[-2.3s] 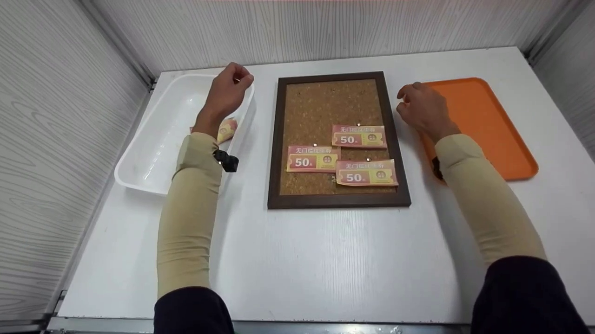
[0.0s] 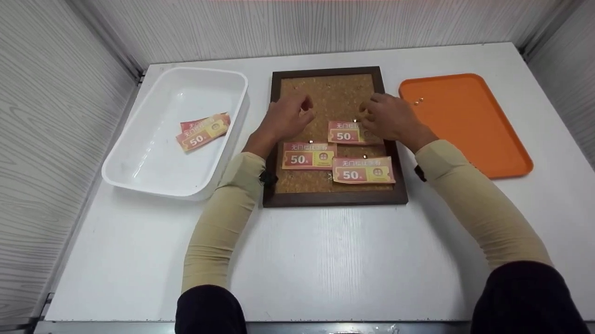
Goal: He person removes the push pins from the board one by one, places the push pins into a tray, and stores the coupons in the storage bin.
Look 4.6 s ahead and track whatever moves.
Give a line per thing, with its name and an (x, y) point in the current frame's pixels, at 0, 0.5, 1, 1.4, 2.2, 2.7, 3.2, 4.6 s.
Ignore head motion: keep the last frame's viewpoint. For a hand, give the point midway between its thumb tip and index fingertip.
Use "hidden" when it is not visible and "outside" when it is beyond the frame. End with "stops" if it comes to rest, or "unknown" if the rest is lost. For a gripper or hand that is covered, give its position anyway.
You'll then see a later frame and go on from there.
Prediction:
left hand: (310, 106) (321, 114) (326, 117) stops

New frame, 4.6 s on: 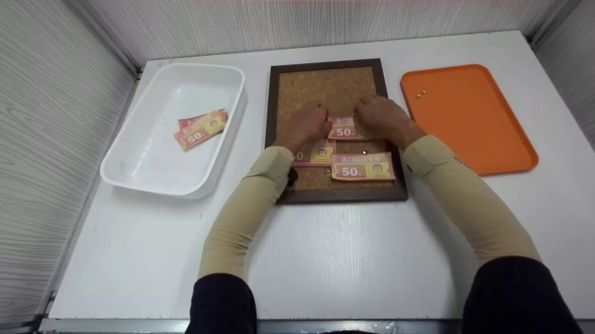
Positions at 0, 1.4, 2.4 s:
right hand: (353, 111) (351, 107) (363, 100)

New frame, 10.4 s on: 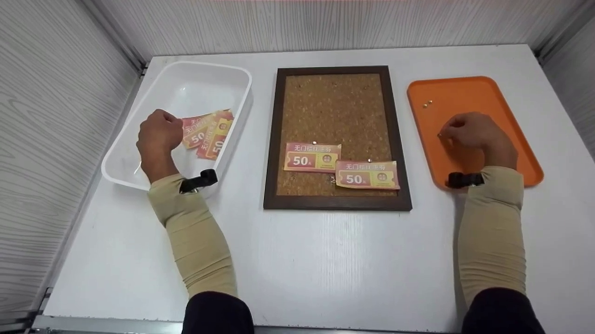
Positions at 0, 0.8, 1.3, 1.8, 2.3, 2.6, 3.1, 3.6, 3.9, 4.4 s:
left hand: (173, 118) (173, 102) (195, 97) (215, 93) (223, 91) (228, 90) (235, 92) (247, 95) (254, 99) (260, 104)
right hand: (436, 129) (437, 127) (437, 113) (435, 101) (427, 95) (424, 90) (414, 88) (397, 92) (386, 98) (372, 106)

